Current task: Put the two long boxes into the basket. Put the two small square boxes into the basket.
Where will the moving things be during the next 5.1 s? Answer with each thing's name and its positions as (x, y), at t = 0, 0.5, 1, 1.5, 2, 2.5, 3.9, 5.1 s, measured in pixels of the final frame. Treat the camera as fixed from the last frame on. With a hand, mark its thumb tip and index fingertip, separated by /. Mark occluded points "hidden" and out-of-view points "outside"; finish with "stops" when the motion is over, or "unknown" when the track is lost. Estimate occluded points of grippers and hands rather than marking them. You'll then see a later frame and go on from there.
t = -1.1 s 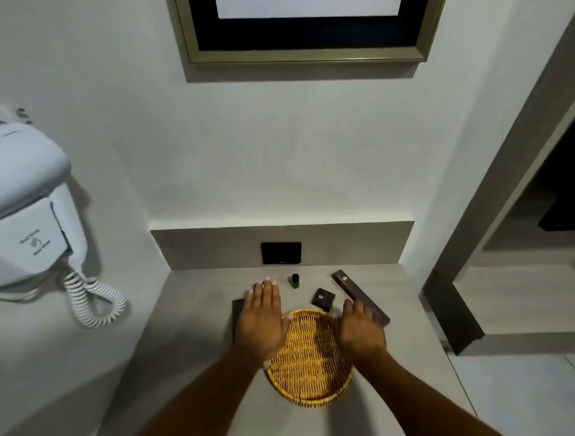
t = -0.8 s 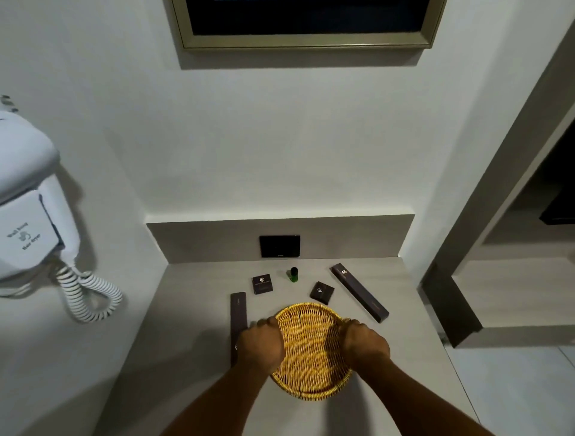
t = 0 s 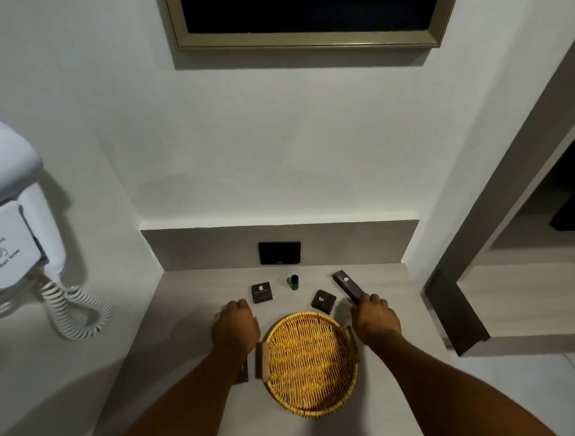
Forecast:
long dark brown box: (239, 349) (237, 340) (230, 314) (289, 333) (285, 344) (285, 344) (280, 341) (280, 341)
long dark brown box: (358, 296) (357, 294) (360, 282) (324, 328) (330, 340) (334, 335) (334, 346) (334, 346)
small square dark box: (261, 292) (261, 292) (261, 292) (261, 292) (261, 292) (261, 292) (265, 290) (272, 283)
small square dark box: (323, 301) (323, 301) (323, 301) (323, 301) (323, 301) (323, 301) (320, 297) (314, 280)
left hand: (256, 318)/(242, 309) (250, 339)/(234, 326) (243, 309)/(222, 298) (303, 332)/(275, 308) (297, 342)/(268, 320) (297, 346)/(265, 316) (265, 289)/(260, 273) (271, 295)/(271, 276)
right hand: (353, 303)/(361, 299) (355, 314)/(358, 298) (352, 291)/(365, 274) (319, 330)/(325, 323) (326, 333)/(327, 325) (328, 331)/(329, 319) (316, 292)/(320, 276) (312, 289)/(314, 267)

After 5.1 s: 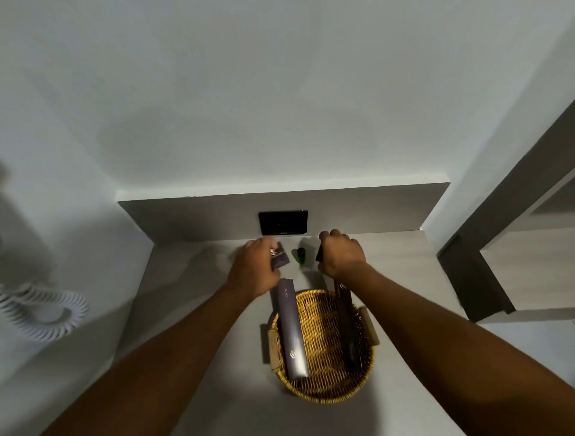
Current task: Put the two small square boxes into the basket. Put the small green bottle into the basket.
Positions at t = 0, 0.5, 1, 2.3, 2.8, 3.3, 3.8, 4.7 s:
small square dark box: (277, 257) (331, 349) (326, 363) (323, 358) stops
small square dark box: (323, 253) (317, 297) (311, 322) stops
small green bottle with black cap: (301, 256) (301, 256) (301, 256) (301, 256) (298, 253) (303, 254) (313, 286) hidden
left hand: (276, 272)/(275, 251) (323, 363)/(328, 351) (318, 371)/(321, 365) (256, 344)/(248, 322) (255, 340)/(246, 319) (258, 341)/(250, 316) stops
right hand: (322, 263)/(323, 238) (321, 315)/(308, 273) (315, 336)/(299, 302) (313, 270)/(305, 255) (301, 254)/(294, 246) (306, 255)/(302, 254) (311, 291)/(307, 281) (315, 302)/(311, 295)

